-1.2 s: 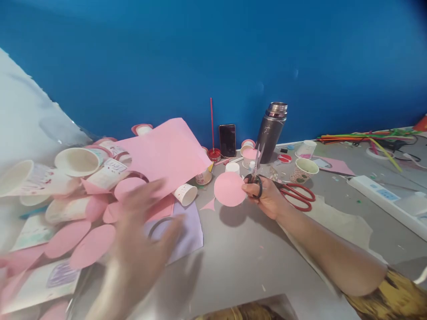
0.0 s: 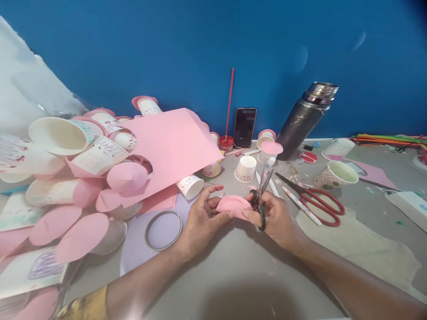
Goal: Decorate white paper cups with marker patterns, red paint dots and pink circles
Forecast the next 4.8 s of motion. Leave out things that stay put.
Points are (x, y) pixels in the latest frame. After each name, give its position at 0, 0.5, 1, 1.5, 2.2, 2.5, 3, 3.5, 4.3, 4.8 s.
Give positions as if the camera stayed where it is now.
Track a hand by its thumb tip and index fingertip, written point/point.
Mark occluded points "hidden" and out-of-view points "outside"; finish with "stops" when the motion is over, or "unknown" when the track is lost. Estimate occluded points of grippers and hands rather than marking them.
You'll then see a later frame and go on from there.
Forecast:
pink paper circle: (234, 206) (235, 208) (236, 211) (241, 222) (238, 218) (238, 216) (236, 209) (238, 214) (234, 205) (239, 213)
black-handled scissors: (259, 196) (258, 196) (257, 198) (254, 200) (262, 196) (263, 195) (257, 197) (255, 199) (264, 183) (263, 188)
left hand: (237, 212)/(226, 194) (239, 211)/(231, 213) (237, 209)/(230, 216) (241, 217)/(235, 228) (245, 228)/(239, 234) (242, 229)/(237, 234) (242, 217)/(238, 224) (247, 223)/(237, 235) (238, 214)/(232, 224) (227, 214)/(233, 207)
right hand: (240, 213)/(246, 205) (240, 216)/(244, 208) (242, 218)/(245, 210) (241, 222)/(245, 214) (248, 218)/(249, 211) (247, 215)/(250, 208) (243, 221)/(244, 213) (247, 226)/(246, 218) (249, 199)/(249, 198) (249, 210)/(253, 204)

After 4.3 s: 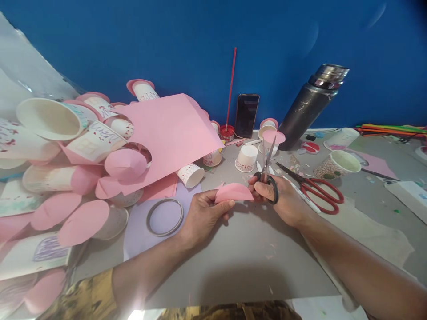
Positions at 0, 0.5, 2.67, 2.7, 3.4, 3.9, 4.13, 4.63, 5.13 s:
pink paper circle: (234, 193) (239, 201) (218, 183) stops
black-handled scissors: (265, 172) (264, 176) (229, 208) (229, 208) (228, 209) (228, 210) (228, 210) (229, 210) (235, 209)
left hand: (238, 201)/(232, 211) (227, 202)/(233, 196) (217, 184)/(222, 185) (216, 184)/(222, 185) (216, 185)/(216, 190) (216, 184)/(215, 191) (215, 185)/(214, 192) (215, 187)/(216, 190) (214, 186)/(216, 189)
right hand: (250, 187)/(249, 187) (249, 198)/(253, 193) (225, 224)/(251, 233) stops

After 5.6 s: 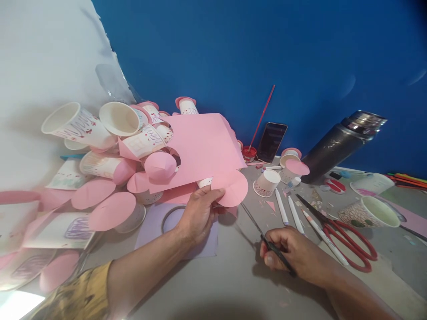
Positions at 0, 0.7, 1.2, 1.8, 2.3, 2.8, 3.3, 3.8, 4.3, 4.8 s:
pink paper circle: (230, 188) (252, 220) (258, 224) (242, 205) (255, 222) (259, 229) (256, 229) (255, 231) (253, 242) (252, 244)
black-handled scissors: (262, 236) (270, 249) (274, 250) (261, 225) (256, 220) stops
left hand: (228, 189)/(229, 192) (260, 228)/(257, 233) (271, 237)/(258, 248) (251, 217)/(243, 224) (253, 232)/(247, 243) (261, 237)/(249, 249) (262, 237)/(248, 251) (262, 231)/(252, 231) (261, 235)/(258, 227) (255, 227)/(244, 232)
right hand: (257, 261)/(269, 263) (255, 248)/(262, 255) (262, 262)/(265, 256) (270, 233)/(267, 226) (274, 217)/(270, 226) (264, 227)/(272, 237) (262, 227)/(272, 238) (258, 234)/(260, 224) (265, 243)/(279, 249) (258, 238)/(262, 242)

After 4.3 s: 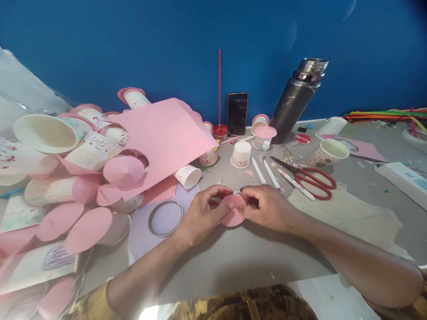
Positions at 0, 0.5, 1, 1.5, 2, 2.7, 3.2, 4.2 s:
left hand: (235, 203)/(234, 197) (230, 198)/(223, 206) (232, 197)/(229, 207) (232, 197)/(225, 208) (233, 197)/(226, 208) (233, 200)/(226, 211) (232, 200)/(227, 209) (237, 205)/(238, 212)
right hand: (244, 207)/(255, 208) (237, 206)/(241, 207) (238, 206)/(247, 209) (242, 202)/(252, 208) (241, 201)/(252, 206) (240, 202)/(247, 208) (240, 204)/(243, 208) (235, 201)/(236, 194)

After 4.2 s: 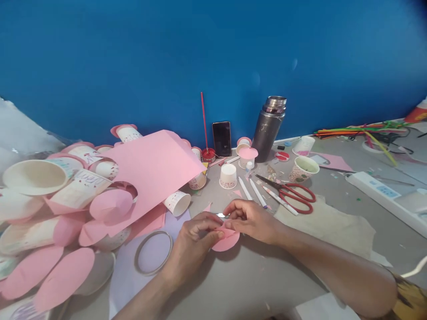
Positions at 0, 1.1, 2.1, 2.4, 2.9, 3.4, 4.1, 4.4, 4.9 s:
pink paper circle: (225, 236) (219, 230) (214, 223) (215, 227) stops
white and blue glue stick: (248, 170) (248, 170) (226, 207) (224, 210) (222, 215) stops
left hand: (225, 230)/(227, 237) (216, 226)/(217, 237) (208, 219)/(216, 222) (208, 220)/(215, 225) (208, 221)/(214, 226) (211, 223)/(216, 231) (212, 223)/(215, 235) (209, 223)/(217, 232) (211, 223)/(218, 232)
right hand: (223, 226)/(225, 218) (251, 173)/(253, 166) (232, 205)/(226, 206) (231, 205)/(227, 208) (233, 205)/(233, 214) (225, 214)/(234, 218) (230, 210)/(233, 222) (228, 210)/(237, 221) (233, 208)/(234, 220)

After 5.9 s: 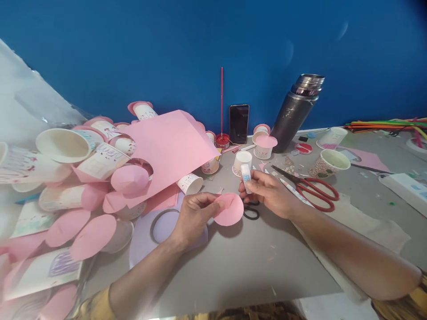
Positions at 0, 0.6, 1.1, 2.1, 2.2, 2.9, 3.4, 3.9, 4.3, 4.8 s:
pink paper circle: (228, 209) (223, 199) (224, 209) (228, 213) (228, 214) (224, 207) (231, 216) (233, 220) stops
white and blue glue stick: (247, 178) (244, 193) (240, 203) (237, 205) (240, 201) (251, 182) (255, 201) (255, 204) (255, 202) (252, 207)
left hand: (225, 202)/(222, 212) (221, 196)/(222, 200) (220, 201)/(222, 209) (224, 205)/(222, 212) (224, 205)/(222, 212) (221, 199)/(221, 206) (227, 207)/(227, 215) (230, 208)/(229, 219) (226, 209)/(225, 219) (230, 210)/(233, 218)
right hand: (243, 182)/(243, 183) (244, 196)/(240, 197) (241, 206)/(237, 200) (237, 207)/(236, 206) (240, 203)/(238, 204) (250, 187)/(246, 182) (231, 210)/(233, 203) (235, 205)/(240, 211) (236, 205)/(238, 207) (234, 207)/(239, 213)

